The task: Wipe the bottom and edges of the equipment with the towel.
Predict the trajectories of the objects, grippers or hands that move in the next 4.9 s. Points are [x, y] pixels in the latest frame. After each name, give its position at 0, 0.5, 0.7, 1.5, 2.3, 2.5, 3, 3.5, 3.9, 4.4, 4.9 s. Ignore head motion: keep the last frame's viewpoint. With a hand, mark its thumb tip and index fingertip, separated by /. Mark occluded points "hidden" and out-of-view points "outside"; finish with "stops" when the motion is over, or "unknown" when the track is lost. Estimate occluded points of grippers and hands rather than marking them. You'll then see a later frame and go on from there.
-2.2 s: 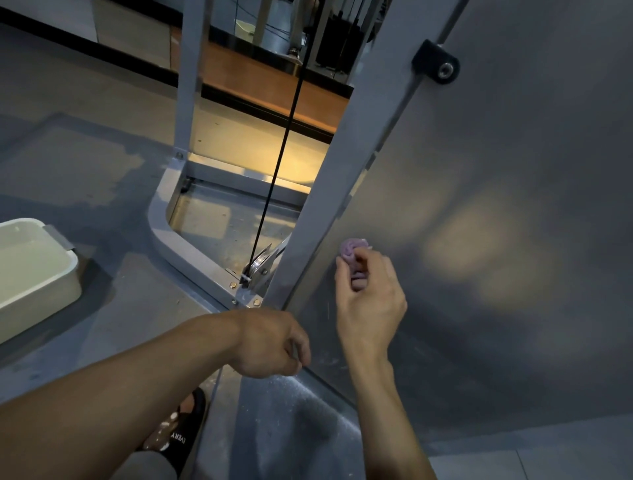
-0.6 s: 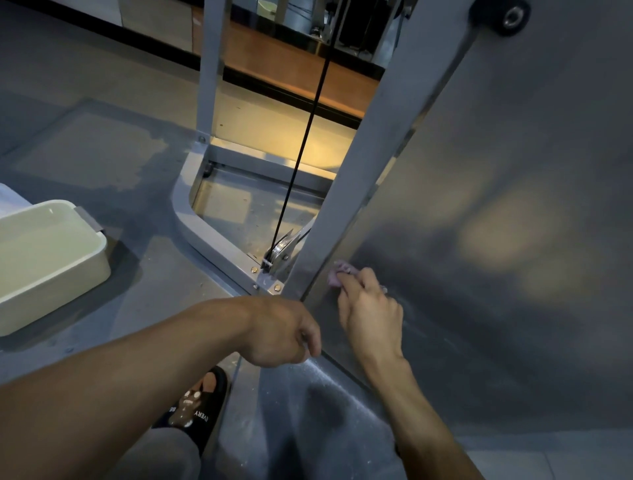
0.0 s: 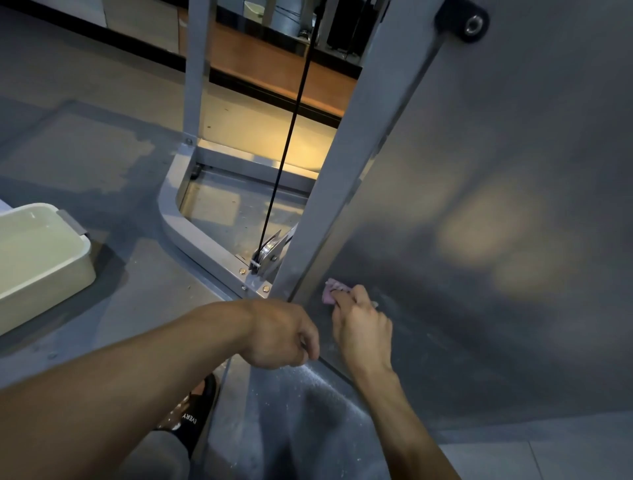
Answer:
small purple towel: [335, 291] [333, 309] [351, 295] [384, 290] [374, 321] [369, 335] [386, 345] [417, 339] [448, 336] [418, 361] [425, 374]
left hand: [309, 351]/[322, 354] [319, 353]/[331, 358] [327, 358]/[340, 363] [329, 359]/[343, 366] [331, 357]/[344, 366] [335, 358]/[348, 367] [343, 362]/[353, 368] [356, 370]/[365, 375] [363, 373]/[373, 379] [371, 378]/[381, 384] [378, 382]/[388, 389]
right hand: [339, 323]/[336, 308] [336, 348]/[333, 332] [354, 324]/[351, 309] [387, 314]/[388, 299] [372, 350]/[374, 339] [367, 363]/[368, 350] [383, 369]/[384, 357] [414, 364]/[415, 354] [448, 358]/[450, 345] [420, 381]/[417, 370] [427, 392]/[424, 384]

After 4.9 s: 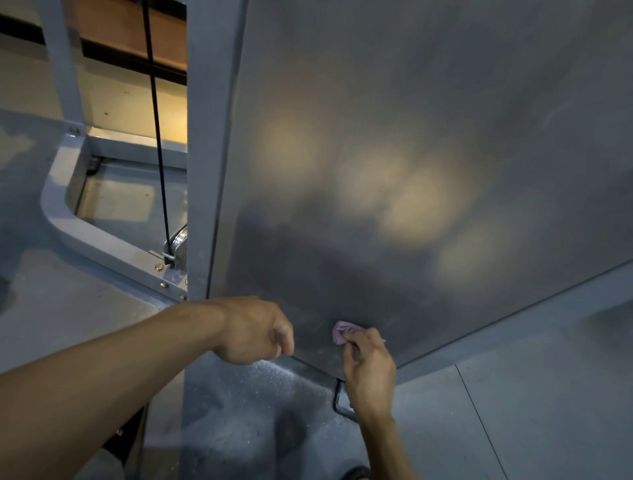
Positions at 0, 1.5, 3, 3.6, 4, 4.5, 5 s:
small purple towel: [345, 332] [348, 372] [415, 356] [379, 366] [397, 357] [390, 358] [359, 381]
left hand: [282, 347]/[295, 353] [286, 343]/[299, 351] [337, 365]/[356, 366] [332, 372]/[346, 374] [335, 371]/[350, 370] [332, 375]/[346, 374] [325, 375]/[340, 375]
right hand: [349, 348]/[345, 341] [347, 373]/[350, 384] [433, 359]/[422, 363] [389, 367]/[388, 375] [410, 355]/[409, 367] [402, 360]/[403, 370] [366, 379]/[366, 382]

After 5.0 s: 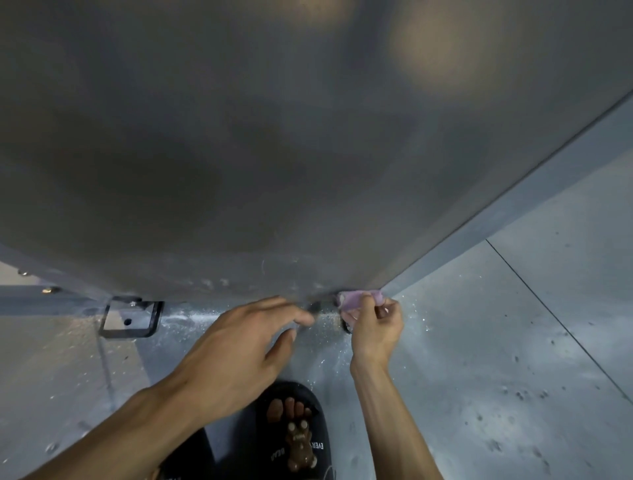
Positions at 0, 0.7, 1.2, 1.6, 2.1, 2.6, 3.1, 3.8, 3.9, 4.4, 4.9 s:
small purple towel: [358, 300] [354, 303] [348, 305] [337, 311] [335, 308] [359, 316] [322, 308] [320, 302] [324, 295] [328, 286] [333, 280]
left hand: [294, 329]/[318, 318] [289, 330]/[313, 318] [291, 333]/[315, 323] [286, 337]/[310, 330] [288, 339]/[311, 331] [280, 346]/[303, 336] [279, 359]/[302, 349] [287, 359]/[311, 351] stops
right hand: [367, 293]/[368, 297] [361, 301]/[363, 303] [352, 304]/[356, 309] [337, 318]/[333, 317] [339, 309]/[339, 304] [374, 313]/[370, 316] [323, 313]/[324, 312] [325, 304]/[328, 302] [329, 298]/[331, 298] [335, 288]/[336, 290] [342, 279]/[344, 284]

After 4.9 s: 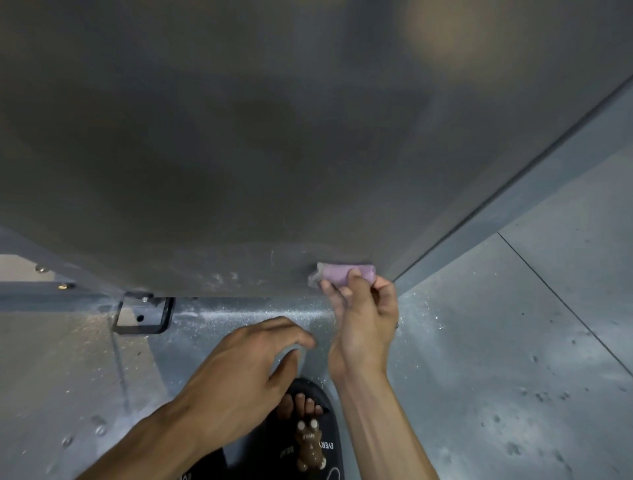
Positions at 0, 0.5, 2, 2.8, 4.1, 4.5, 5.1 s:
small purple towel: [343, 274] [340, 283] [294, 255] [297, 351] [277, 269] [273, 280] [287, 292]
left hand: [294, 352]/[320, 343] [298, 347]/[320, 341] [282, 371]/[302, 361] [250, 373]/[261, 364] [248, 335]/[249, 317] [252, 337]/[258, 329] [247, 345]/[252, 334]
right hand: [352, 273]/[354, 278] [350, 279]/[353, 284] [310, 267]/[295, 263] [315, 341]/[307, 345] [281, 266]/[273, 273] [272, 275]/[269, 280] [289, 286]/[286, 287]

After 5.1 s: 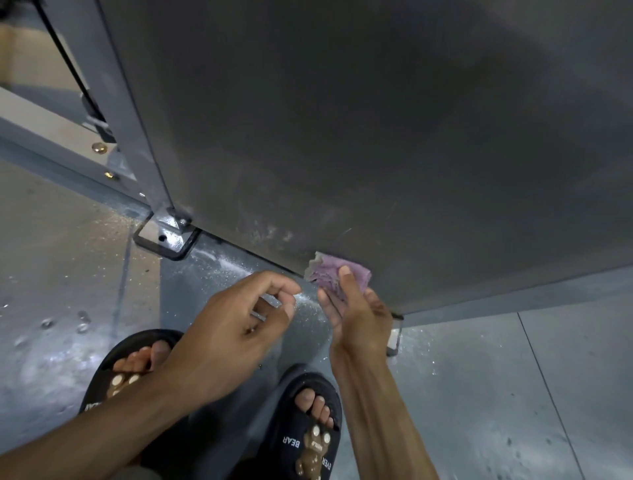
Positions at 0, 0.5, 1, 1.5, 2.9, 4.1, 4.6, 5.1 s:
small purple towel: [336, 274] [339, 267] [347, 260] [348, 250] [327, 273] [306, 287] [299, 279] [307, 282]
left hand: [287, 307]/[299, 299] [285, 308]/[297, 297] [283, 306]/[298, 292] [284, 301]/[296, 289] [276, 307]/[291, 292] [270, 308]/[287, 296] [256, 305]/[270, 298] [243, 299]/[259, 293]
right hand: [342, 270]/[336, 270] [340, 268]/[333, 267] [358, 262]/[348, 256] [362, 259]/[347, 250] [338, 274]/[326, 275] [313, 289]/[307, 286] [302, 280]/[298, 276] [314, 286]/[307, 288]

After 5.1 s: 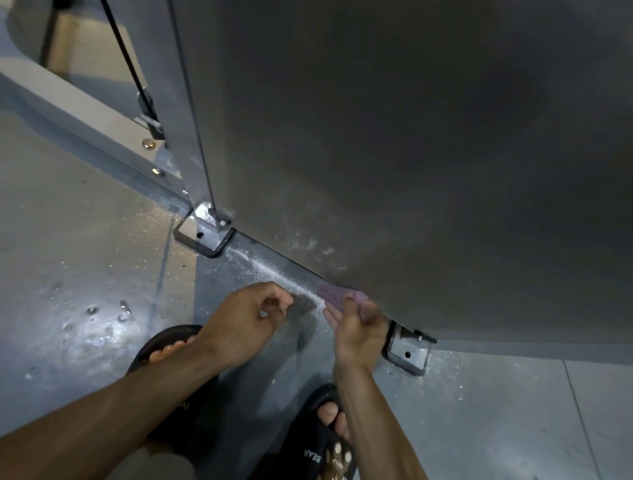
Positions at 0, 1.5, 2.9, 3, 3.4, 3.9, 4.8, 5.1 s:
small purple towel: [341, 296] [295, 270] [315, 285] [321, 286] [247, 239] [232, 232] [207, 220] [210, 218]
left hand: [277, 308]/[294, 304] [255, 297]/[265, 299] [305, 281]/[311, 288] [312, 283]/[317, 289] [230, 241]/[246, 242] [217, 228]/[234, 231] [197, 209]/[200, 213] [211, 214]/[217, 210]
right hand: [347, 300]/[341, 302] [298, 275]/[288, 268] [321, 295]/[315, 290] [334, 296]/[324, 293] [320, 305]/[314, 300] [304, 303]/[298, 299] [288, 309]/[282, 306] [287, 309]/[281, 307]

